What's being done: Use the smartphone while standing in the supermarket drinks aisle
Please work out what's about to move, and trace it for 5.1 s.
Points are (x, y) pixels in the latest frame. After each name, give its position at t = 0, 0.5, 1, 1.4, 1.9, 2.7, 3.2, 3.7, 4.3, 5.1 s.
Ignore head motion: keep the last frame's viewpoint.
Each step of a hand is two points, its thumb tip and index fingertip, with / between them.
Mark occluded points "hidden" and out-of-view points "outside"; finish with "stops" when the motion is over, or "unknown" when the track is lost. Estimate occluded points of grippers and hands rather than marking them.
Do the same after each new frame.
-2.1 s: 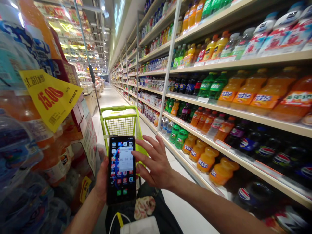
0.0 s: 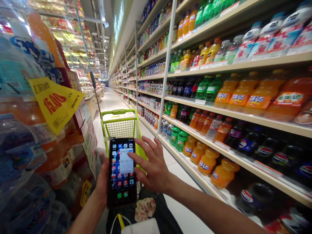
black smartphone: (122, 172) (121, 174) (122, 173) (122, 173) (122, 174) (123, 175) (122, 175) (121, 176) (119, 177) (116, 173)
left hand: (113, 153)/(128, 148) (113, 153)/(129, 150) (114, 153)/(127, 149) (112, 154)/(124, 148) (112, 153)/(125, 145) (113, 154)/(129, 148) (111, 152)/(129, 150) (113, 152)/(127, 150) (112, 154)/(127, 151) (106, 151)/(126, 150)
right hand: (136, 161)/(130, 150) (136, 155)/(130, 142) (133, 156)/(127, 145) (133, 157)/(126, 147) (134, 158)/(127, 147) (131, 179)/(123, 171) (141, 174)/(132, 165) (133, 160)/(126, 148) (138, 156)/(130, 144) (140, 169)/(136, 154)

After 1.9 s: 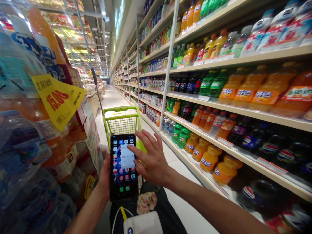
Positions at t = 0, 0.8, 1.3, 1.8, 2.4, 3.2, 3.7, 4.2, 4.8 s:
black smartphone: (124, 167) (125, 168) (124, 168) (123, 169) (121, 170) (118, 167) (112, 158) (107, 145) (84, 129)
left hand: (114, 148)/(127, 141) (116, 149)/(131, 144) (113, 148)/(131, 145) (115, 147)/(129, 145) (114, 149)/(129, 147) (108, 147)/(128, 145) (106, 149)/(118, 145) (99, 149)/(105, 144) (84, 143)/(85, 140)
right hand: (136, 153)/(129, 142) (133, 173)/(125, 165) (143, 169)/(134, 160) (135, 155)/(128, 143) (139, 151)/(131, 139) (142, 164)/(137, 149) (125, 154)/(119, 153) (115, 145)/(114, 151) (93, 131)/(91, 131)

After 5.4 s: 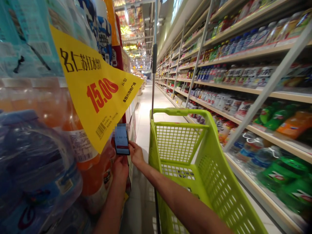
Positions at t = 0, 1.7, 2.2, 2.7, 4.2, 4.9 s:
black smartphone: (122, 140) (119, 146) stops
left hand: (119, 145)/(119, 143) outside unknown
right hand: (129, 138)/(127, 136) outside outside unknown

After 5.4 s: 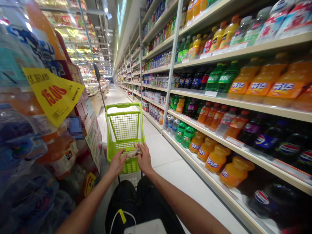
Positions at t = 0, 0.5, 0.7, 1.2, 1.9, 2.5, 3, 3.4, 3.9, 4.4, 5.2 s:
crumpled floral cloth: (132, 153) (117, 146) (132, 155) (130, 153) (127, 154) (131, 156) (128, 157) (119, 160) (118, 160) (119, 160) (116, 156)
left hand: (127, 148)/(127, 145) (121, 140)/(121, 136) (133, 150)/(135, 146) (127, 145)/(128, 145) (123, 140)/(128, 140) (129, 154)/(130, 147) (130, 157)/(133, 152) (119, 159)/(124, 156) (118, 159)/(123, 156) (118, 158)/(122, 157) (115, 155)/(118, 150)
right hand: (139, 149)/(136, 139) (138, 154)/(136, 143) (141, 156)/(137, 145) (138, 155)/(137, 143) (130, 143)/(130, 144) (135, 146)/(135, 142) (138, 149)/(135, 143) (139, 148)/(136, 143) (140, 148)/(136, 143) (140, 149)/(137, 145) (104, 132)/(100, 132)

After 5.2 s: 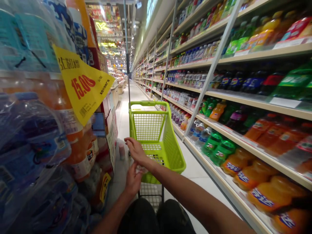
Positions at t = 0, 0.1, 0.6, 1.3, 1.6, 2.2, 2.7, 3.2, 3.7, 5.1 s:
black smartphone: (99, 124) (99, 124) (99, 125) (112, 135) (133, 150) (168, 178) (169, 185) (166, 191) (168, 195) (169, 199)
crumpled floral cloth: (141, 170) (135, 170) (133, 181) (122, 174) (139, 187) outside outside outside outside outside
left hand: (139, 167)/(142, 161) (135, 167)/(136, 162) (125, 165)/(129, 170) (117, 159)/(114, 154) (136, 167)/(133, 154) (167, 202)/(157, 171) (166, 210)/(156, 174) (162, 213)/(153, 176) (164, 219)/(155, 180) (168, 225)/(156, 182)
right hand: (128, 136)/(124, 135) (117, 128)/(114, 128) (105, 121)/(105, 122) (121, 127)/(119, 130) (144, 142)/(141, 144) (167, 179)/(171, 161) (172, 188)/(173, 166) (165, 192)/(171, 170) (166, 195)/(172, 174) (169, 203)/(171, 169)

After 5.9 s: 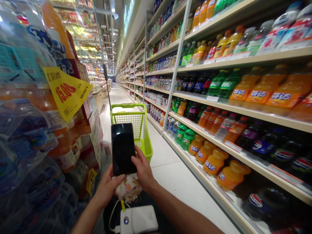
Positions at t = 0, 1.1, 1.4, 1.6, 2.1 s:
black smartphone: (123, 149) (122, 152) (122, 153) (124, 154) (120, 154)
left hand: (126, 168)/(122, 152) (124, 171)/(113, 149) (124, 172)/(113, 150) (124, 173)/(114, 151) (124, 171)/(111, 151)
right hand: (131, 152)/(132, 139) (131, 155)/(133, 140) (128, 159)/(130, 141) (127, 163)/(127, 145) (130, 157)/(130, 141)

